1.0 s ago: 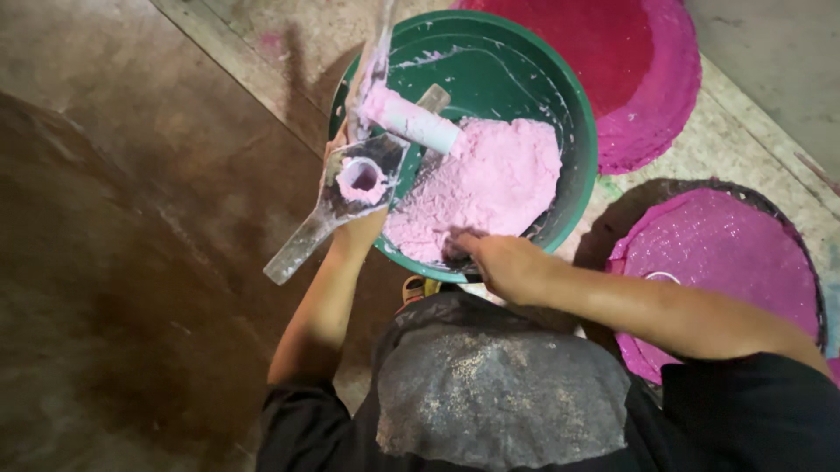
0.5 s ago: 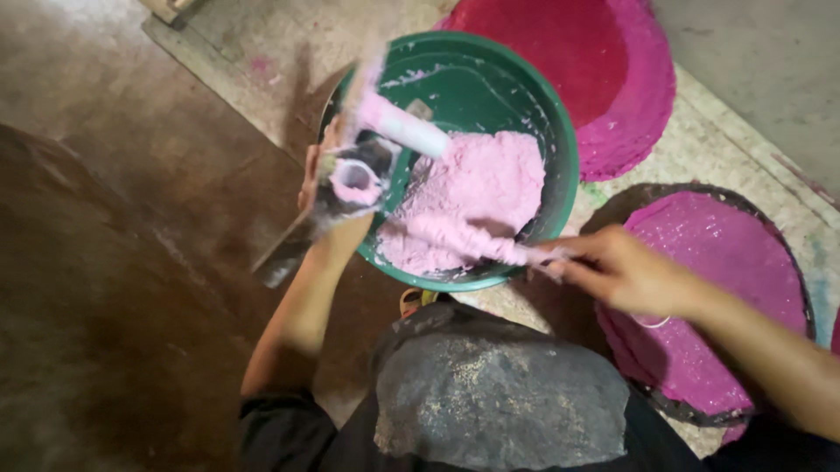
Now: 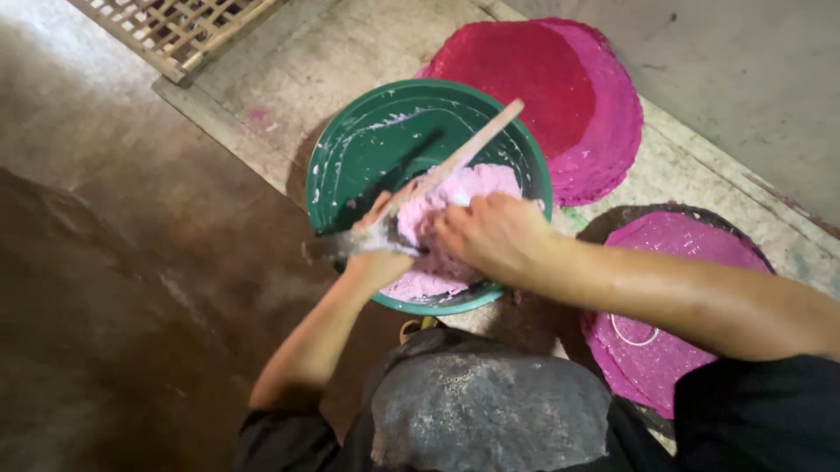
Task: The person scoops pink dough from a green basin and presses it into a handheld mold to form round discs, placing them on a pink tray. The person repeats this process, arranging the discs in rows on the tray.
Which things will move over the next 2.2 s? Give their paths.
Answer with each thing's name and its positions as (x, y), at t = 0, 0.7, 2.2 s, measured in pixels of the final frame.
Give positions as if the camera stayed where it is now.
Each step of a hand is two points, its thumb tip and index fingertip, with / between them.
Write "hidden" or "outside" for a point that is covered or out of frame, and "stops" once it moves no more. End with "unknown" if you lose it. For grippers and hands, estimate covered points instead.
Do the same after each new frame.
handheld dough press mold: (387, 229) (360, 207) (284, 160)
dough-coated spatula: (428, 241) (452, 199) (410, 216)
left hand: (427, 238)/(417, 186) (391, 216)/(384, 175) (310, 162)/(290, 133)
right hand: (466, 241)/(458, 225) (541, 214)/(528, 202) (449, 239)/(427, 217)

